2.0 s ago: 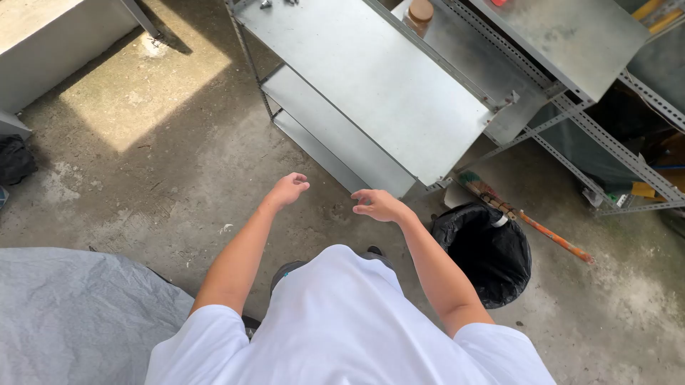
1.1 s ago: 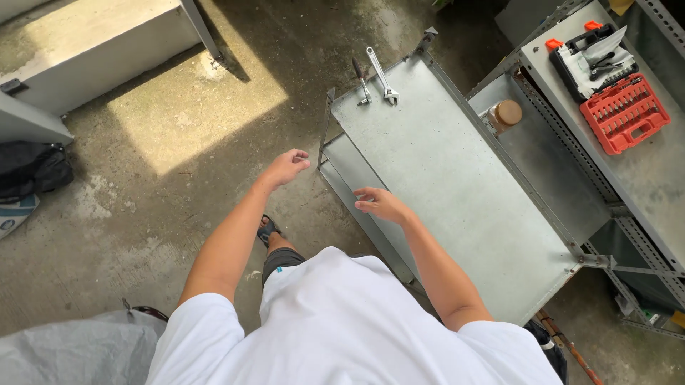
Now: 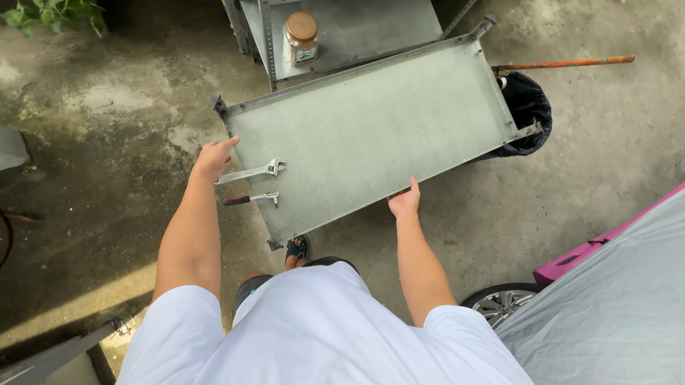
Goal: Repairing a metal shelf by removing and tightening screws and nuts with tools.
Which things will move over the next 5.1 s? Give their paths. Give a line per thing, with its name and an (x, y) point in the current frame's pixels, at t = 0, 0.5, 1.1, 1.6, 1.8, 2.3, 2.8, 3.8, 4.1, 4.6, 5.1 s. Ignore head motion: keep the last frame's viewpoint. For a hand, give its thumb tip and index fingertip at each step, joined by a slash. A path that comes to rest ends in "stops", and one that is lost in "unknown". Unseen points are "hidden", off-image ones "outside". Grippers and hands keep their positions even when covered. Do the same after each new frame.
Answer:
galvanized metal shelf unit: (364, 139) (331, 56) (327, 23) (368, 22) (393, 32) (418, 60) (422, 74) (409, 56) stops
silver adjustable wrench: (250, 172) (250, 172) (250, 172) (250, 172) (250, 172) (250, 172) (250, 172) (372, 6) (368, 15) (359, 29) (360, 90)
ratchet wrench with dark grip: (252, 199) (252, 199) (252, 199) (252, 199) (252, 199) (252, 199) (252, 199) (328, 38) (328, 19) (345, 37) (345, 37)
left hand: (237, 138)/(221, 145) (213, 40)/(199, 63) (218, 3)/(195, 16) outside outside (372, 7)/(355, 1) (388, 14)/(375, 8) outside (360, 8)/(350, 7) (349, 25)/(339, 25) (351, 35)/(352, 43)
right hand: (416, 179)/(403, 178) (367, 148)/(373, 149) (336, 139)/(335, 133) (339, 142)/(342, 140) (350, 143)/(356, 139) (361, 157)/(367, 160) (360, 157)/(365, 159) (335, 34)/(343, 31) (336, 25)/(341, 20) (352, 62)/(360, 55) (355, 83)/(357, 83)

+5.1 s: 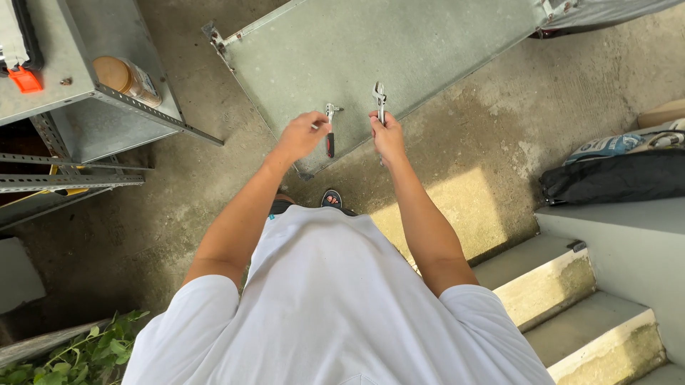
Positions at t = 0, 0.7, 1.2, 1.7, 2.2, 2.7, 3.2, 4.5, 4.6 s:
silver adjustable wrench: (381, 112) (276, 86) (280, 112) (307, 98) (316, 86) (316, 82) (317, 73) (344, 81) (346, 81)
ratchet wrench with dark grip: (330, 129) (322, 106) (342, 108) (347, 160) (338, 162) (336, 153) (337, 132) stops
small socket bit: (339, 109) (331, 92) (340, 117) (348, 143) (347, 141) (346, 139) (344, 118) stops
left hand: (331, 127)/(330, 123) (283, 99)/(286, 99) (286, 130)/(295, 123) (303, 116)/(313, 111) (310, 110)/(321, 115) (322, 105)/(333, 108) (319, 100)/(330, 105) (326, 107)/(337, 107) (328, 108)/(339, 107)
right hand: (374, 120)/(370, 116) (322, 123)/(330, 114) (334, 114)/(334, 111) (347, 150)/(342, 149) (344, 152)/(344, 149) (346, 145)/(355, 143) (345, 124)/(353, 120) (343, 124)/(348, 122) (343, 124)/(348, 123)

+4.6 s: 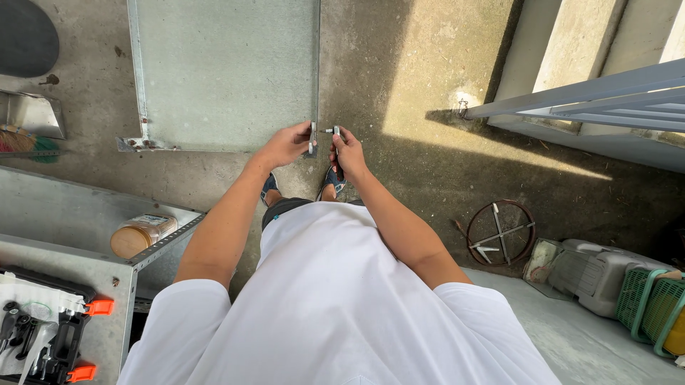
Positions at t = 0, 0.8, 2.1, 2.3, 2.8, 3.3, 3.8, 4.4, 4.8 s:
silver adjustable wrench: (312, 138) (314, 140) (312, 150) (313, 153) (314, 156) (320, 141) (317, 149) (314, 148) (315, 136)
ratchet wrench with dark grip: (336, 148) (338, 150) (333, 161) (335, 161) (336, 173) (343, 173) (341, 165) (337, 146) (339, 145)
small socket bit: (327, 130) hidden hidden hidden hidden hidden (332, 145) stops
left hand: (314, 145)/(320, 133) (332, 135)/(314, 122) (328, 152)/(314, 129) (329, 153)/(316, 130) (329, 157)/(316, 137) (336, 139)/(324, 136) (333, 116)/(328, 133) (327, 108)/(324, 123) (330, 115)/(329, 133)
right hand: (334, 136)/(335, 126) (335, 136)/(336, 130) (329, 150)/(324, 149) (324, 146)/(324, 153) (336, 141)/(332, 153) (335, 150)/(332, 154) (332, 153)/(330, 150) stops

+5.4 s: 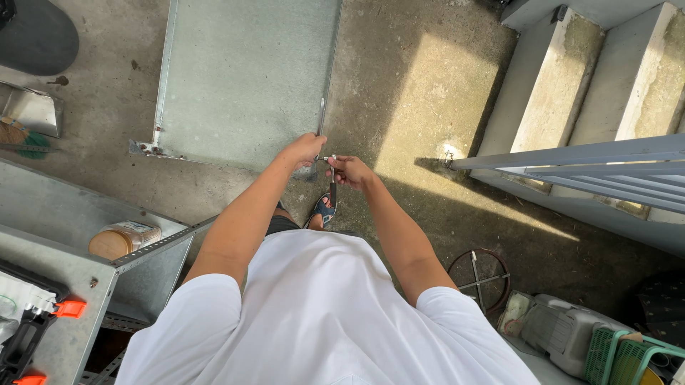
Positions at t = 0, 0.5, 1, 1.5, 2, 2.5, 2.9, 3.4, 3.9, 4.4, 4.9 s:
silver adjustable wrench: (320, 126) (313, 125) (285, 126) (254, 156) (263, 188) stops
ratchet wrench with dark grip: (333, 180) (325, 170) (333, 174) (313, 173) (263, 198) (202, 265) (35, 356) outside outside outside outside
orange and black socket set case: (24, 321) (24, 321) (24, 321) (24, 321) (24, 321) (24, 321) (24, 321) (24, 321) (24, 321) outside outside
small socket bit: (325, 158) (324, 155) (338, 152) (317, 135) (256, 164) (183, 199) (115, 202) hidden hidden hidden hidden
left hand: (324, 140)/(322, 148) (321, 133)/(319, 134) (308, 139)/(310, 140) (276, 151)/(276, 145) (280, 176)/(290, 177) (227, 228)/(231, 219) (95, 292)/(91, 296) (49, 301)/(38, 308) (71, 289)/(60, 297) (77, 293)/(64, 308) (49, 268)/(40, 269)
right hand: (328, 156)/(324, 161) (324, 160)/(323, 155) (336, 154)/(336, 151) (319, 136)/(319, 136) (272, 156)/(272, 155) (179, 209)/(179, 207) (111, 212)/(121, 207) (92, 201)/(108, 190) (90, 187)/(103, 182) (73, 180)/(77, 169) (134, 218)/(130, 212)

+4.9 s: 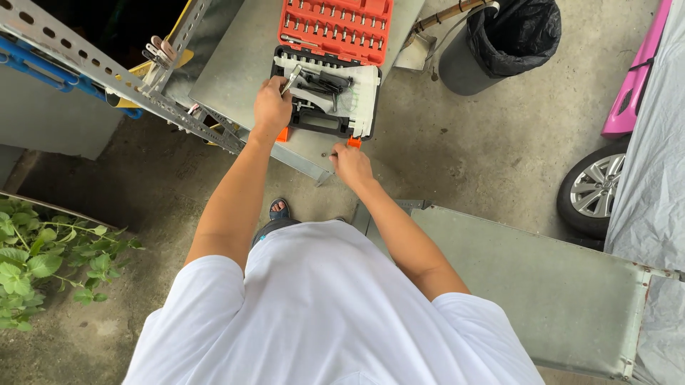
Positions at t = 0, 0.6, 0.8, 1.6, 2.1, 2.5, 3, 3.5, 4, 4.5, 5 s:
ratchet wrench with dark grip: (289, 83) (288, 89) (260, 113) stops
black-handled screwdriver: (330, 78) (330, 78) (333, 85) (340, 92) (379, 143) (399, 172) (348, 194) (312, 178) (339, 179) (416, 261) (445, 357)
small socket bit: hidden hidden (335, 154) (383, 140) (406, 178) (420, 204) (381, 201) (330, 162) (354, 165) (439, 246) (474, 352)
small rusty screw: (324, 155) (324, 155) (324, 155) (324, 155) (324, 155) (324, 155) (322, 172) (321, 186) (348, 194) (420, 290) outside
small metal nut: (311, 164) (311, 164) (311, 164) (311, 164) (311, 164) (311, 164) hidden hidden hidden (425, 300) outside
left hand: (286, 92)/(284, 84) (291, 93)/(290, 79) (319, 84)/(327, 74) (336, 86)/(332, 78) (374, 135)/(371, 124) (399, 167)/(395, 154) (340, 193)/(338, 182) (317, 192)/(303, 188) (342, 194)/(333, 191) (419, 286)/(416, 277) (448, 384)/(445, 376)
right hand: (331, 159)/(336, 155) (332, 148)/(332, 150) (328, 155)/(331, 154) (379, 146)/(387, 139) (403, 179)/(410, 175) (417, 207)/(422, 203) (379, 200)/(382, 196) (322, 193)/(325, 182) (346, 199)/(350, 198) (423, 298)/(427, 299) outside

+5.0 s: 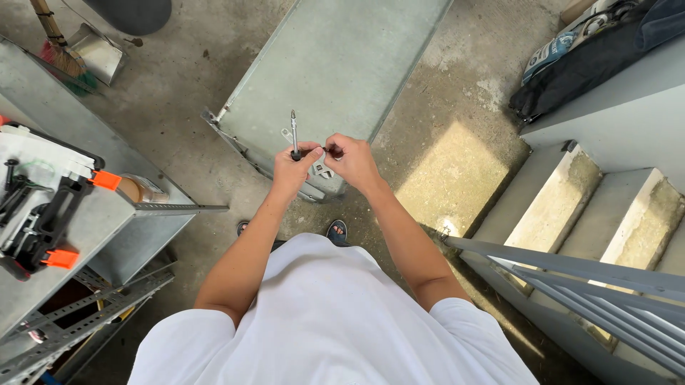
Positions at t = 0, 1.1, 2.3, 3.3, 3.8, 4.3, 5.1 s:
galvanized metal shelf unit: (337, 75) (337, 75) (337, 75) (337, 75) (330, 70) (348, 59) (399, 61)
black-handled screwdriver: (294, 143) (338, 131) (354, 127) (294, 148) (272, 164) (277, 139) (318, 119)
small socket bit: (293, 114) (334, 98) (362, 101) (289, 124) (261, 149) (268, 124) (325, 101)
small rusty screw: (323, 149) (371, 135) (378, 138) (398, 127) (380, 137) (384, 128) (413, 128)
small metal nut: (322, 149) (365, 136) (372, 140) (354, 67) stops
left hand: (318, 148)/(317, 148) (362, 138)/(359, 137) (372, 142)/(368, 140) (304, 148)/(302, 147) (284, 176)/(288, 166) (287, 155)/(292, 144) (318, 131)/(326, 132)
right hand: (327, 155)/(329, 148) (371, 139)/(369, 129) (373, 132)/(376, 148) (385, 128)/(391, 127) (367, 147)/(373, 127) (373, 134)/(375, 117) (402, 131)/(410, 116)

